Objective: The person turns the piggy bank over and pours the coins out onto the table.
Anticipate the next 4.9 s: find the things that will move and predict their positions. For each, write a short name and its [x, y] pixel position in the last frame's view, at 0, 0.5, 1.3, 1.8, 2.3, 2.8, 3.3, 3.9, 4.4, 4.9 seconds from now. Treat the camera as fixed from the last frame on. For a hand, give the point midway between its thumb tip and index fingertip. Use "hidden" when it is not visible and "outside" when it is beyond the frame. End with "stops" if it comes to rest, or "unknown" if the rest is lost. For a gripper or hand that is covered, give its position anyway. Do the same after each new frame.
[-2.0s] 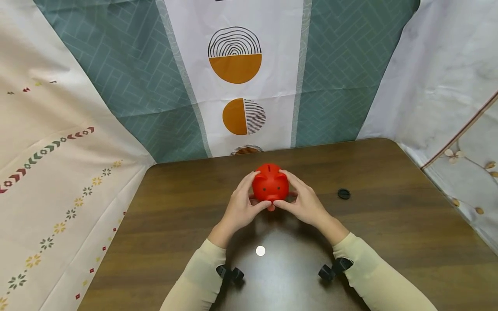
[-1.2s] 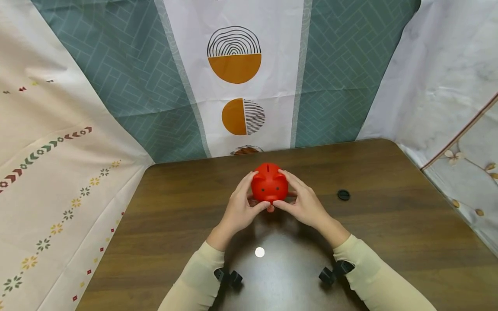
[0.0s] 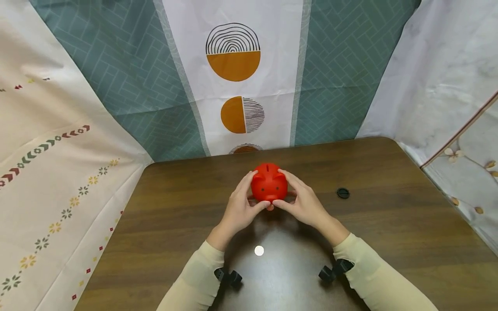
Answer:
red piggy bank: [269, 183] [269, 174] [269, 173] [269, 181] [269, 181] [270, 172] [267, 178] [268, 178] [269, 180] [270, 173]

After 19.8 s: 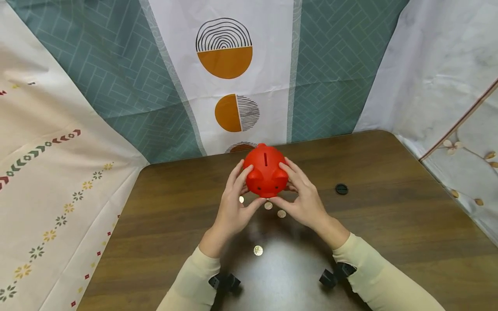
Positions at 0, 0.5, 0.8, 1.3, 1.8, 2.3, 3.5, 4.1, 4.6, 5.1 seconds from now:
red piggy bank: [265, 171] [265, 179] [266, 170] [265, 179] [264, 181] [265, 170] [265, 180] [265, 179] [265, 171] [266, 182]

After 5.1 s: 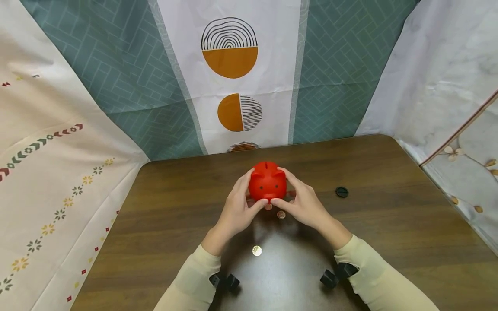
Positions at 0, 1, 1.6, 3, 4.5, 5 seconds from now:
red piggy bank: [268, 182] [267, 170] [268, 179] stops

